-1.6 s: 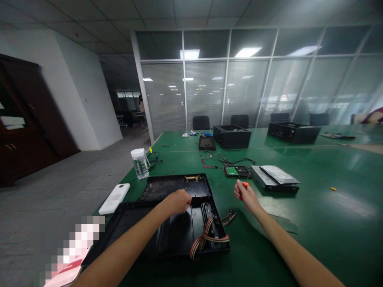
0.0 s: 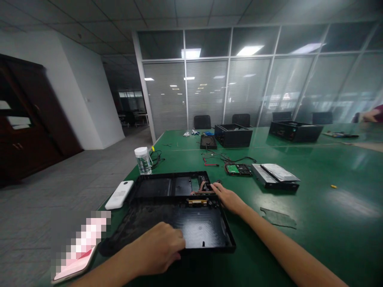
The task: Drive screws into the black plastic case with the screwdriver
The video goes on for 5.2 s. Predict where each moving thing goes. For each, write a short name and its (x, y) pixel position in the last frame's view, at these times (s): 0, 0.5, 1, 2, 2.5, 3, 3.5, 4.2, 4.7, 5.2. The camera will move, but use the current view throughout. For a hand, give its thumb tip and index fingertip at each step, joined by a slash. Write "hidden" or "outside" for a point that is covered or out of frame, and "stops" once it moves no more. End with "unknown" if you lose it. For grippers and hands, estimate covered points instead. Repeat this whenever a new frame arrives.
orange and black screwdriver: (234, 209) (233, 189) (233, 190) (232, 173) (219, 193) (219, 194) (220, 193) (211, 192) (214, 193) (241, 184)
left hand: (177, 257)/(178, 255) (197, 233)/(194, 225) (209, 208)/(211, 207) (208, 205)/(209, 208) (207, 204)/(210, 205) (206, 204)/(210, 201) (207, 204)/(210, 202) (207, 205)/(210, 202) (207, 204)/(210, 202) (208, 206)/(211, 206)
right hand: (219, 199)/(210, 186) (226, 190)/(227, 191) (226, 189)/(229, 193) (234, 182)/(234, 177) (226, 183)/(226, 188) (225, 187)/(225, 189) (225, 185)/(226, 189) (206, 179)/(216, 185) (210, 182)/(218, 186) (251, 178)/(247, 184)

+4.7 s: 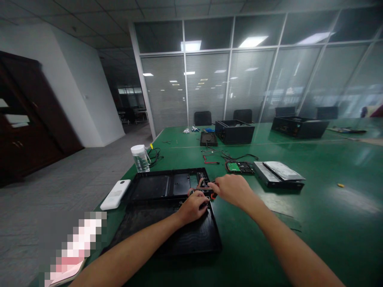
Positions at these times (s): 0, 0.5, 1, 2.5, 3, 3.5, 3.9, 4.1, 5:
orange and black screwdriver: (213, 196) (243, 184) (243, 186) hidden (239, 190) (226, 194) (228, 190) (228, 191) (230, 188)
black plastic case panel with ribbon cable: (169, 185) (169, 185) (169, 185) (163, 244) (163, 230) (163, 222) stops
black plastic case panel with gold strip: (167, 227) (167, 227) (167, 227) hidden (174, 183) stops
left hand: (206, 207)/(210, 204) (207, 209)/(211, 209) (210, 214)/(209, 211) outside (169, 268)/(169, 261) (186, 201)/(188, 202) (192, 196)/(193, 197) (199, 199)/(200, 200) (204, 200)/(207, 200)
right hand: (209, 184)/(218, 188) (253, 178)/(249, 185) (235, 191)/(235, 192) unknown

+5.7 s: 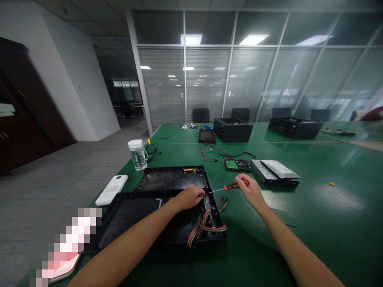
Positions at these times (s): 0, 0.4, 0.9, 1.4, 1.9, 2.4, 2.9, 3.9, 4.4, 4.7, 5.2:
orange and black screwdriver: (227, 188) (221, 192) (220, 192) (207, 185) (209, 183) (209, 185) (209, 185) (245, 165) (237, 221) (240, 286) (218, 221)
black plastic case panel with ribbon cable: (163, 218) (163, 218) (163, 218) (163, 218) (163, 218) (163, 218) (163, 218) (163, 218) (161, 220) (168, 230) (167, 208)
black plastic case panel with gold strip: (174, 179) (174, 179) (174, 179) (174, 179) (174, 179) (174, 179) (174, 179) (174, 179) (174, 179) (176, 180) (175, 171)
left hand: (203, 198)/(205, 198) (203, 198)/(206, 198) (203, 198)/(207, 198) (202, 198)/(204, 199) (203, 198)/(205, 199) (203, 198)/(205, 199) (203, 198)/(205, 199) (203, 197)/(204, 197) (187, 205)/(179, 203) (185, 194)/(183, 191) (179, 187)/(181, 183)
right hand: (237, 180)/(237, 184) (231, 184)/(230, 189) (228, 185)/(228, 189) (206, 173)/(209, 174) (208, 173)/(213, 174) (208, 172)/(215, 174) (208, 173)/(214, 174) (254, 175)/(248, 175) (228, 220)/(229, 224) (243, 273)/(236, 263) (220, 224)/(219, 218)

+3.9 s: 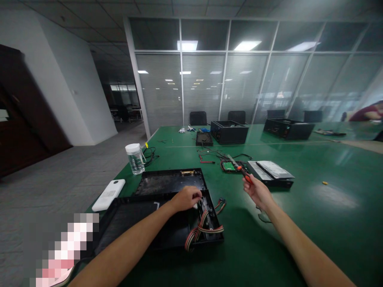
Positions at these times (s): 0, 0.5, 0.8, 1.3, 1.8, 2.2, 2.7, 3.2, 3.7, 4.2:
orange and black screwdriver: (239, 167) (232, 222) outside (214, 223) (224, 202) (230, 190) (230, 188) (230, 188) (230, 185) (228, 178)
black plastic case panel with ribbon cable: (159, 222) (158, 225) (165, 235) (164, 212) (162, 182) (162, 186) stops
black plastic case panel with gold strip: (171, 182) (171, 182) (173, 184) (172, 175) (162, 221) (159, 229) (161, 224) (161, 224) (161, 224) (159, 237)
left hand: (199, 200)/(201, 200) (184, 208)/(176, 207) (182, 197)/(180, 195) (175, 191)/(177, 187) (173, 251)/(175, 252) (172, 261)/(173, 254) (198, 205)/(201, 206) (199, 202)/(201, 203) (201, 201)/(200, 203) (203, 212)/(203, 215)
right hand: (248, 177)/(242, 177) (223, 221)/(225, 225) (239, 274)/(232, 264) (217, 226)/(215, 221) (211, 201)/(203, 194) (231, 192)/(227, 188) (229, 191)/(225, 182) (228, 190)/(224, 185) (227, 188)/(226, 187) (234, 187)/(233, 181)

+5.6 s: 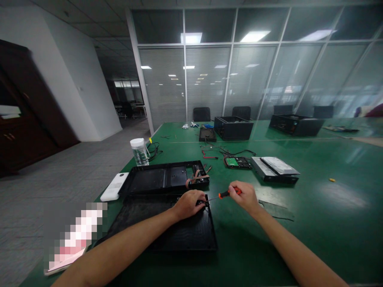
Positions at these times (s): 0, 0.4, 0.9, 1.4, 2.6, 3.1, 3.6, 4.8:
orange and black screwdriver: (221, 195) (207, 189) (207, 188) (207, 187) (225, 280) (227, 249) hidden (221, 190)
black plastic case panel with ribbon cable: (166, 178) (166, 178) (166, 178) (166, 178) (166, 178) (163, 174) (169, 211) (162, 209)
black plastic case panel with gold strip: (163, 223) (163, 223) (163, 223) (163, 223) (164, 224) (173, 216) (176, 175) (174, 174)
left hand: (204, 206)/(205, 197) (204, 207)/(205, 199) (204, 207)/(206, 197) (204, 206)/(205, 197) (182, 186)/(182, 179) (175, 191)/(176, 188) (171, 243)/(172, 241) (190, 191)/(191, 194)
right hand: (230, 188)/(229, 191) (205, 186)/(209, 181) (202, 183)/(208, 180) (203, 184)/(210, 180) (219, 258)/(212, 246) (227, 236)/(226, 238) (214, 190)/(210, 182) (217, 190)/(213, 189)

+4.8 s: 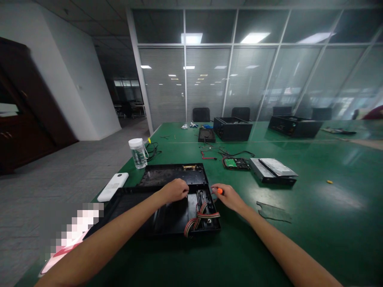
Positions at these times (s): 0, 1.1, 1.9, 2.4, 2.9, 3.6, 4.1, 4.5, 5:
orange and black screwdriver: (220, 191) (222, 180) (217, 186) (216, 186) (214, 186) (204, 178) stops
left hand: (189, 192)/(189, 195) (199, 193)/(201, 194) stops
right hand: (215, 191)/(212, 190) (225, 187)/(226, 183) (225, 180)/(225, 184) (224, 180)/(224, 184) (220, 180)/(222, 184) (203, 167)/(208, 169) stops

